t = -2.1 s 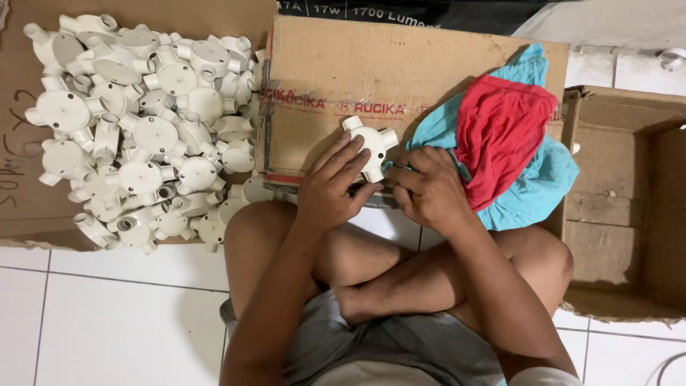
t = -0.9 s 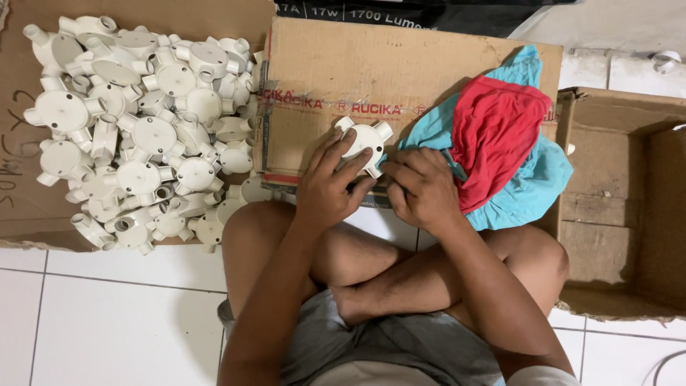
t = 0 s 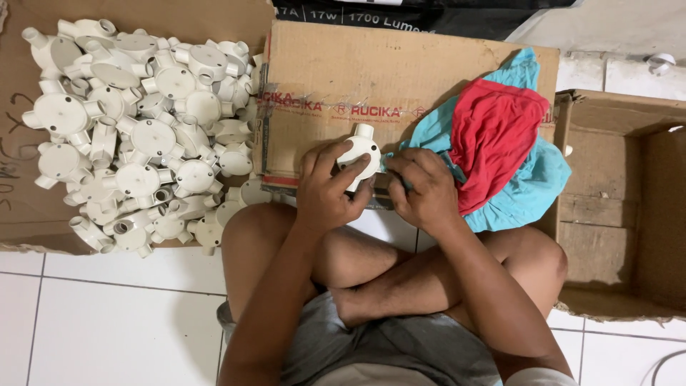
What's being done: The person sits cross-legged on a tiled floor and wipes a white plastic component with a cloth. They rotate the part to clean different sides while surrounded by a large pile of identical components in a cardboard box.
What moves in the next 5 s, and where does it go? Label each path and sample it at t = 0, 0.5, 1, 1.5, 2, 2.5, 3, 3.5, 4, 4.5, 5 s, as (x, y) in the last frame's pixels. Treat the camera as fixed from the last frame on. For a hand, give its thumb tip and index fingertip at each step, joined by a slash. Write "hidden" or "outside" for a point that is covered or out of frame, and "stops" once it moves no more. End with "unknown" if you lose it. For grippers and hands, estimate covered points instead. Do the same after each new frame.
left hand: (370, 176)/(370, 159) (369, 176)/(369, 158) (364, 176)/(366, 158) (368, 179)/(370, 161) (370, 176)/(371, 160) (370, 176)/(371, 164) (370, 176)/(371, 163) (375, 189)/(371, 162) (381, 193)/(371, 157) (378, 184)/(362, 151) (376, 185)/(361, 151)
right hand: (394, 171)/(383, 163) (386, 177)/(383, 174) (390, 176)/(385, 170) (402, 172)/(397, 163) (393, 165)/(386, 157) (389, 158)/(385, 153) (390, 179)/(386, 172) (391, 178)/(389, 182) (394, 172)/(389, 161) (391, 177)/(387, 169) (398, 174)/(390, 169)

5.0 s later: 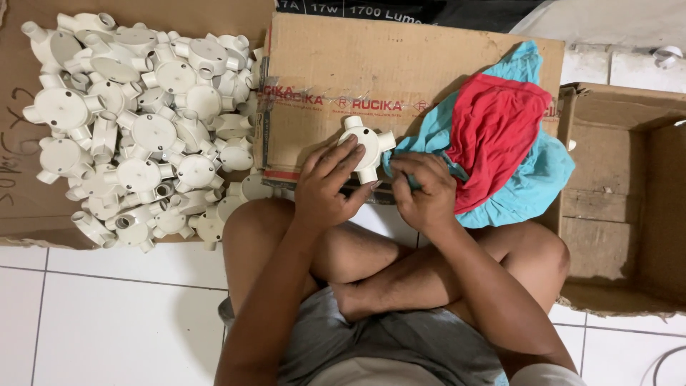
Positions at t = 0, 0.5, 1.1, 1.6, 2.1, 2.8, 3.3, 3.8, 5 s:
left hand: (377, 180)/(362, 145) (380, 181)/(369, 149) (380, 180)/(367, 149) (380, 179)/(367, 148) (380, 181)/(365, 148) (381, 181)/(365, 147) (379, 176)/(367, 149) (369, 167)/(368, 157) (370, 170)/(371, 159)
right hand: (399, 169)/(391, 164) (398, 168)/(393, 162) (386, 179)/(378, 173) (397, 167)/(388, 160) (393, 180)/(386, 184) (408, 171)/(393, 165) (409, 174)/(395, 168) (396, 171)/(384, 165) (390, 182)/(378, 174)

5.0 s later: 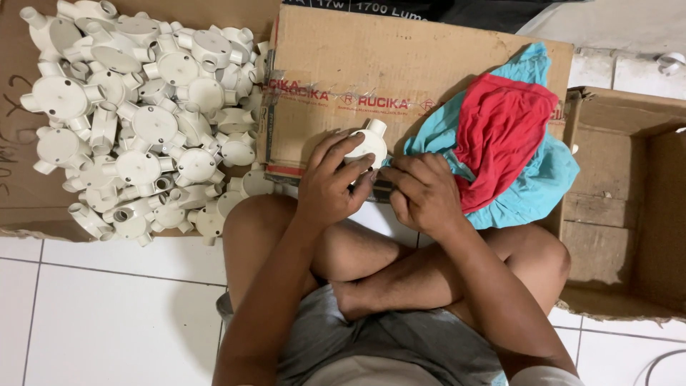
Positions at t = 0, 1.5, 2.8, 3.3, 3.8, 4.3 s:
left hand: (374, 168)/(375, 157) (383, 185)/(375, 159) (380, 185)/(375, 159) (377, 185)/(375, 157) (390, 184)/(372, 150) (386, 184)/(373, 149)
right hand: (395, 181)/(382, 173) (394, 168)/(395, 164) (389, 174)/(384, 169) (396, 159)/(395, 152) (405, 167)/(396, 159) (396, 177)/(386, 171)

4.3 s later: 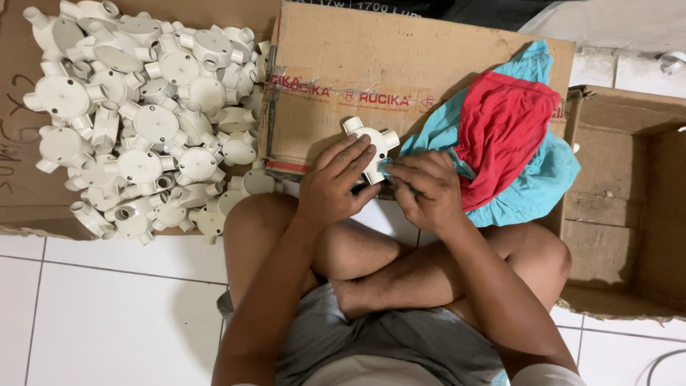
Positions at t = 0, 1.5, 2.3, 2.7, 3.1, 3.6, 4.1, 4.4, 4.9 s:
white plastic junction box: (367, 148) (368, 147) (368, 146) (387, 162) (388, 159) (394, 159) (393, 159) (382, 155) (380, 154)
left hand: (386, 183)/(374, 147) (369, 182)/(375, 153) (381, 177)/(374, 151) (383, 197)/(380, 161) (380, 192)/(384, 166) (392, 193)/(388, 171) (372, 153)/(374, 130) (356, 148)/(356, 127) (387, 190)/(380, 147)
right hand: (396, 176)/(386, 170) (378, 184)/(373, 185) (398, 176)/(387, 172) (413, 170)/(406, 163) (411, 181)/(397, 182) (416, 186)/(399, 195) (422, 172)/(408, 169) (395, 171)/(380, 162) (404, 163)/(396, 149)

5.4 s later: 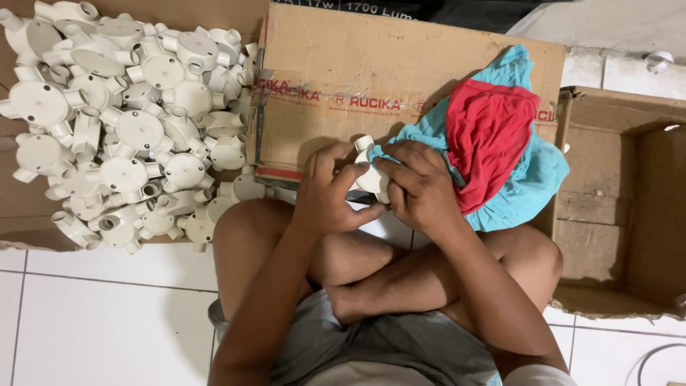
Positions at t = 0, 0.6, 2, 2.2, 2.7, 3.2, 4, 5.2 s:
white plastic junction box: (371, 169) (371, 169) (367, 169) (372, 161) (371, 159) (369, 154) (368, 153) (363, 152)
left hand: (387, 200)/(365, 168) (384, 197)/(373, 150) (379, 200)/(357, 140) (381, 197)/(357, 144) (383, 196)/(364, 156) (381, 186)/(357, 147) (383, 193)/(363, 150) (376, 175)/(366, 158)
right hand: (390, 172)/(372, 164) (401, 161)/(406, 137) (368, 170)/(360, 160) (375, 192)/(367, 192) (384, 192)/(372, 189) (398, 188)/(387, 186) (394, 192)/(378, 190) (397, 167)/(389, 160)

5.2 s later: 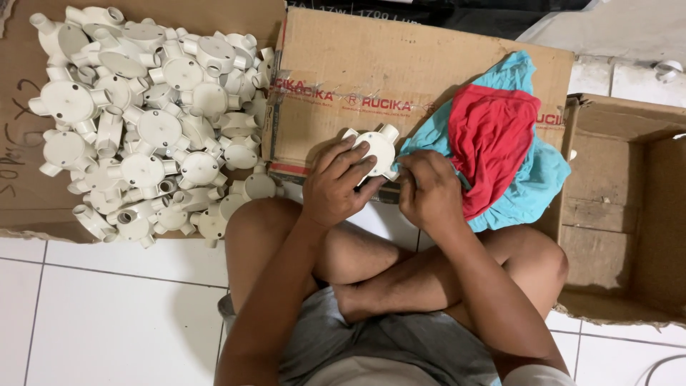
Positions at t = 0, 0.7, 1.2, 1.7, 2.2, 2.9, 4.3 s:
right hand: (405, 168)/(398, 161) (398, 177)/(389, 173) (398, 167)/(392, 164) (401, 184)/(399, 185) (400, 171)/(396, 165) (407, 166)/(405, 163) (407, 168)/(407, 159)

